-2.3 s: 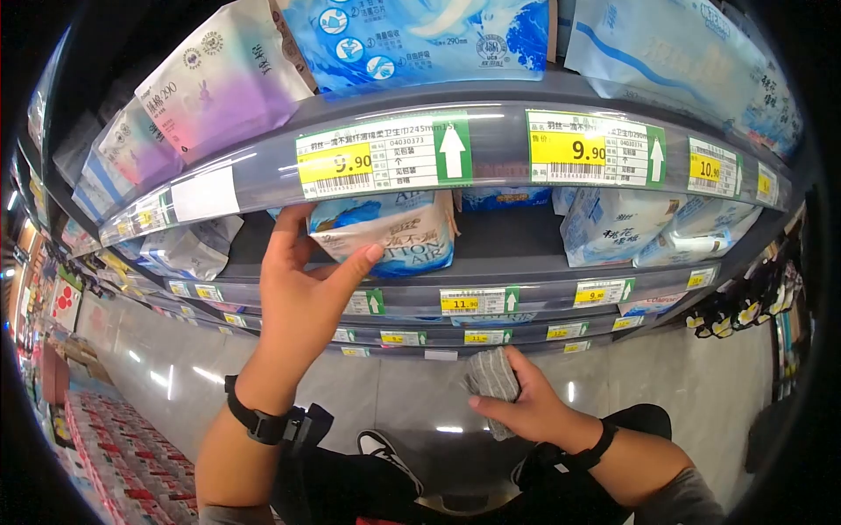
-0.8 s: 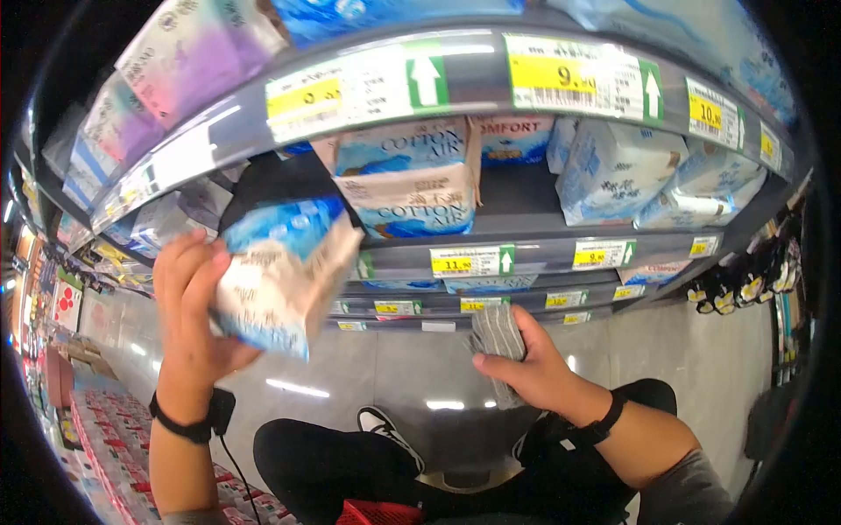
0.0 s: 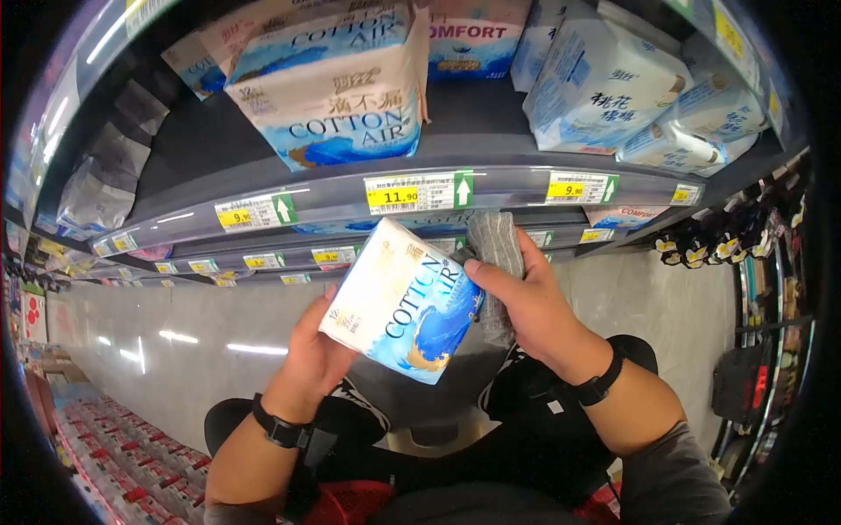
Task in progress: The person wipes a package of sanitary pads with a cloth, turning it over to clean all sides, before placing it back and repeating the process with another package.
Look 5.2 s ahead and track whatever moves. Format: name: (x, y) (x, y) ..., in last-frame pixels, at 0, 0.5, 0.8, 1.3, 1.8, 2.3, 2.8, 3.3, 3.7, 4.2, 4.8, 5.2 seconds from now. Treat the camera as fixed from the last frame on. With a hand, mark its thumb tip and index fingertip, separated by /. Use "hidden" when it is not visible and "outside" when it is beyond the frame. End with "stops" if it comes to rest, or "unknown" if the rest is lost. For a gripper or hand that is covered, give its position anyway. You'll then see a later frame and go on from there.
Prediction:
blue and white Cotton Air pad package: (402, 302) (389, 315) (407, 315) (403, 330) (407, 322) (416, 322) (410, 333) (411, 323) (405, 322) (393, 313) (372, 314) (373, 312)
gray striped cloth: (495, 260) (483, 264) (392, 362) (417, 311) (389, 350) (389, 354) (442, 287) (389, 355) (383, 355) (391, 349) (431, 296) (445, 284)
left hand: (321, 282)/(368, 272) (318, 295)/(385, 279) (349, 305)/(409, 298) (358, 314)/(414, 302) (346, 315)/(405, 301) (348, 317)/(408, 305) (352, 323)/(403, 304) (348, 322)/(403, 305) (339, 317)/(396, 299) (321, 310)/(378, 287) (300, 305)/(358, 279) (300, 305)/(352, 279)
right hand: (470, 262)/(471, 231) (450, 289)/(467, 241) (407, 389)/(404, 352) (421, 347)/(422, 318) (407, 379)/(403, 346) (409, 379)/(405, 353) (429, 328)/(435, 295) (405, 385)/(400, 352) (406, 388)/(400, 353) (411, 378)/(407, 344) (426, 332)/(429, 287) (431, 323)/(442, 290)

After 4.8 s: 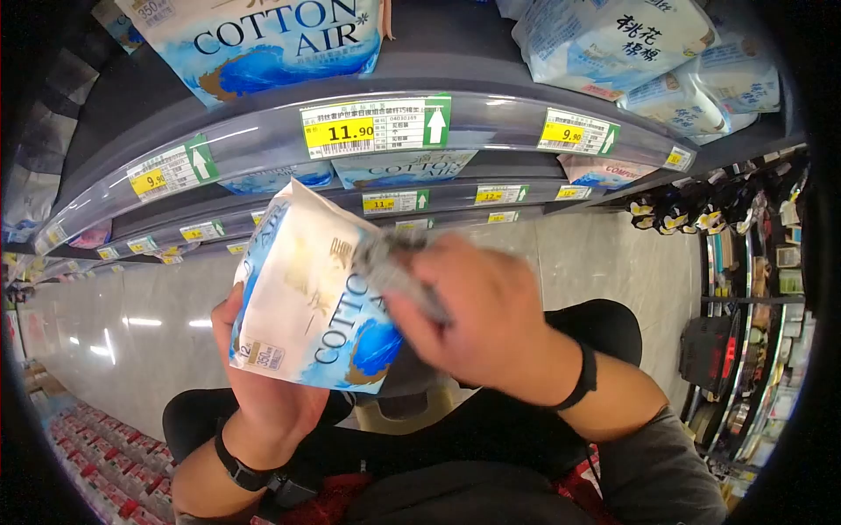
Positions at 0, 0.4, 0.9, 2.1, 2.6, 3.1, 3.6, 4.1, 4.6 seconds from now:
blue and white Cotton Air pad package: (319, 291) (320, 288) (314, 285) (358, 316) (363, 323) (380, 341) (366, 332) (339, 310) (330, 307)
gray striped cloth: (394, 266) (413, 249) (415, 258) (359, 335) (356, 339) (365, 325) (368, 323) (376, 335) (397, 323)
left hand: (229, 289)/(299, 248) (229, 288)/(292, 247) (223, 277)/(294, 241) (302, 285)/(366, 271) (307, 287)/(365, 275) (331, 295)/(386, 291) (314, 281)/(372, 280) (269, 259)/(330, 249) (257, 265)/(319, 246)
right hand: (390, 312)/(392, 255) (396, 301)/(409, 258) (407, 297)/(413, 251) (385, 360)/(357, 333) (387, 364)/(353, 342) (396, 344)/(366, 325) (397, 341)/(378, 324) (406, 345)/(380, 328) (424, 333)/(401, 311)

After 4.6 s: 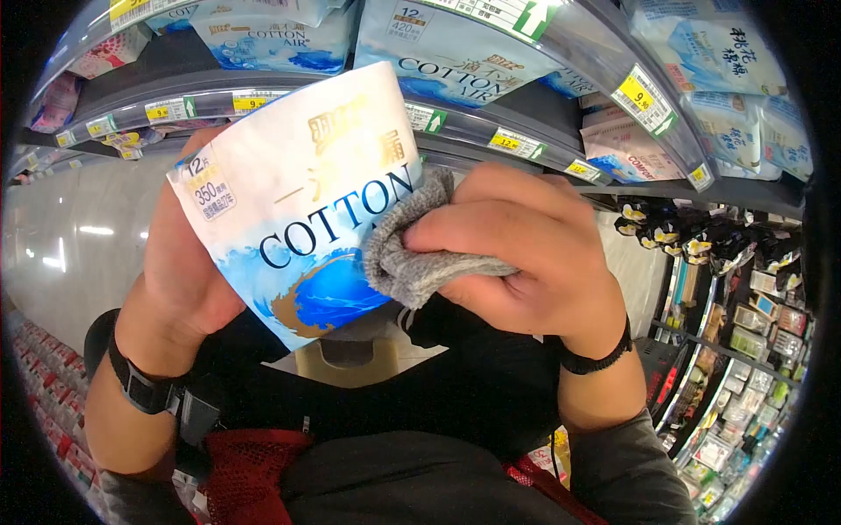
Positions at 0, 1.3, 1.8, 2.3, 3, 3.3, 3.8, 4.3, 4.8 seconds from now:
blue and white Cotton Air pad package: (313, 210) (395, 260) (405, 293) (364, 277) (342, 238) (364, 287) (368, 305) (321, 253) (367, 320)
gray striped cloth: (410, 247) (511, 163) (501, 177) (531, 186) (387, 345) (463, 201) (476, 200) (404, 320) (484, 216)
left hand: (228, 131)/(319, 124) (328, 315)/(354, 153) (396, 396)/(371, 178) (342, 413)/(343, 134) (350, 348)/(297, 103) (352, 373)/(321, 131) (353, 382)/(324, 138) (338, 354)/(245, 85) (351, 385)/(299, 150)
right hand: (440, 268)/(425, 228) (539, 103)/(484, 96) (526, 112)/(486, 108) (515, 176)/(509, 144) (420, 364)/(403, 326) (446, 246)/(469, 188) (462, 232)/(482, 174) (430, 356)/(437, 306) (472, 255)/(506, 187)

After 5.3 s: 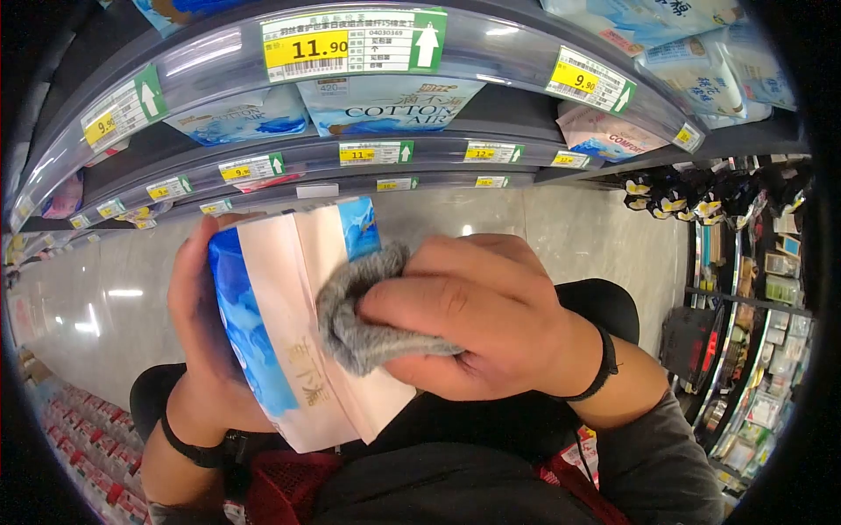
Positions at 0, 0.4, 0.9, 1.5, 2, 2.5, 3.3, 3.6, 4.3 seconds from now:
blue and white Cotton Air pad package: (309, 325) (309, 286) (344, 307) (350, 339) (344, 324) (323, 300) (324, 302) (332, 301) (324, 316)
gray striped cloth: (363, 315) (394, 364) (374, 267) (357, 284) (355, 302) (347, 387) (418, 219) (344, 386) (430, 235)
left hand: (339, 385)/(199, 223) (343, 339)/(240, 192) (359, 353)/(303, 213) (352, 384)/(337, 235) (343, 382)/(331, 221) (335, 360)/(294, 196) (340, 392)/(266, 179) (339, 391)/(283, 196) (329, 375)/(278, 181)
right hand: (386, 355)/(372, 300) (421, 387)/(394, 359) (377, 297)/(371, 250) (387, 328)/(362, 287) (395, 332)/(373, 293) (387, 403)/(363, 379) (406, 261)/(407, 209) (394, 406)/(364, 385) (400, 271)/(416, 230)

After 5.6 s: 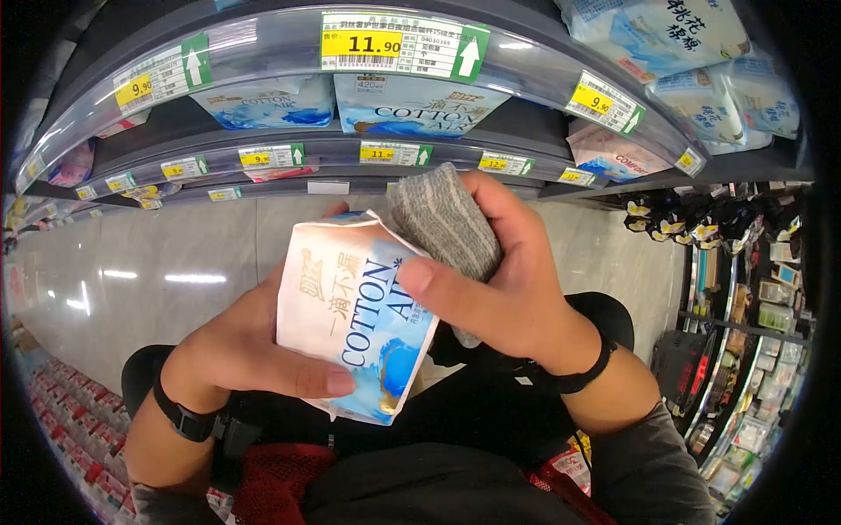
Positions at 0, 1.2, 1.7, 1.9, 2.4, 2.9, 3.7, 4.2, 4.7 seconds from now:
blue and white Cotton Air pad package: (357, 319) (359, 247) (361, 247) (366, 254) (373, 272) (376, 267) (363, 274) (368, 247) (372, 267)
gray striped cloth: (444, 226) (518, 165) (357, 294) (370, 298) (438, 224) (463, 220) (412, 255) (351, 271) (423, 207)
left hand: (354, 386)/(354, 237) (370, 302)/(319, 204) (358, 317)/(326, 207) (364, 321)/(337, 215) (376, 319)/(345, 221) (370, 319)/(338, 215) (377, 318)/(343, 219) (373, 316)/(325, 215) (386, 317)/(337, 214)
right hand: (400, 293)/(398, 202) (496, 219)/(531, 111) (425, 294)/(392, 214) (414, 313)/(376, 254) (481, 251)/(482, 196) (474, 251)/(486, 201) (438, 250)/(414, 174) (371, 331)/(340, 271) (432, 243)/(420, 175)

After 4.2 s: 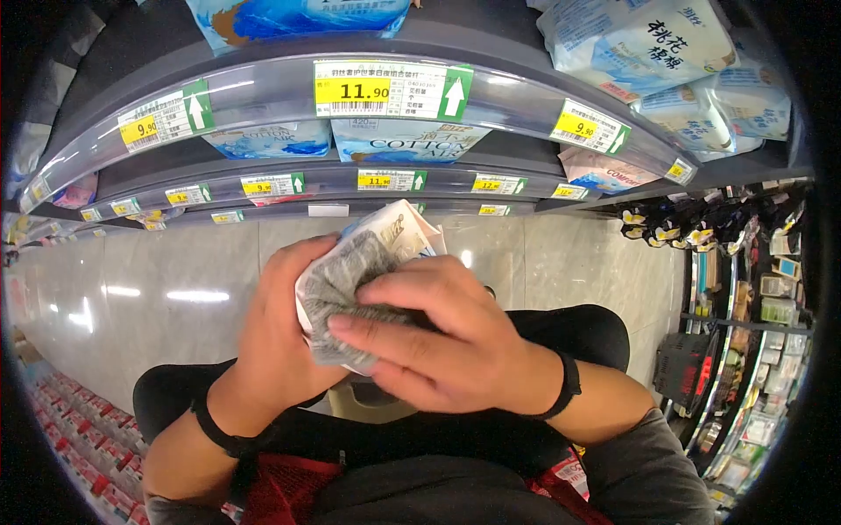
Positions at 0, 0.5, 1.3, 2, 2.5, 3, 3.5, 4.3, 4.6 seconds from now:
blue and white Cotton Air pad package: (368, 276) (371, 295) (396, 281) (376, 287) (359, 270) (348, 265) (363, 283) (374, 290) (381, 279)
gray striped cloth: (352, 302) (416, 242) (374, 333) (408, 260) (362, 344) (385, 307) (429, 236) (393, 290) (360, 341)
left hand: (374, 339)/(327, 247) (386, 339)/(337, 249) (387, 350)/(338, 258) (388, 341)/(331, 242) (370, 330)/(296, 233) (371, 328)/(283, 224) (391, 350)/(321, 244) (390, 354)/(334, 255) (380, 349)/(328, 255)
right hand: (373, 354)/(343, 305) (425, 273)/(412, 215) (399, 364)/(372, 325) (418, 313)/(404, 255) (392, 374)/(359, 338) (410, 348)/(387, 298) (427, 292)/(410, 228) (414, 308)/(394, 257) (385, 375)/(350, 337)

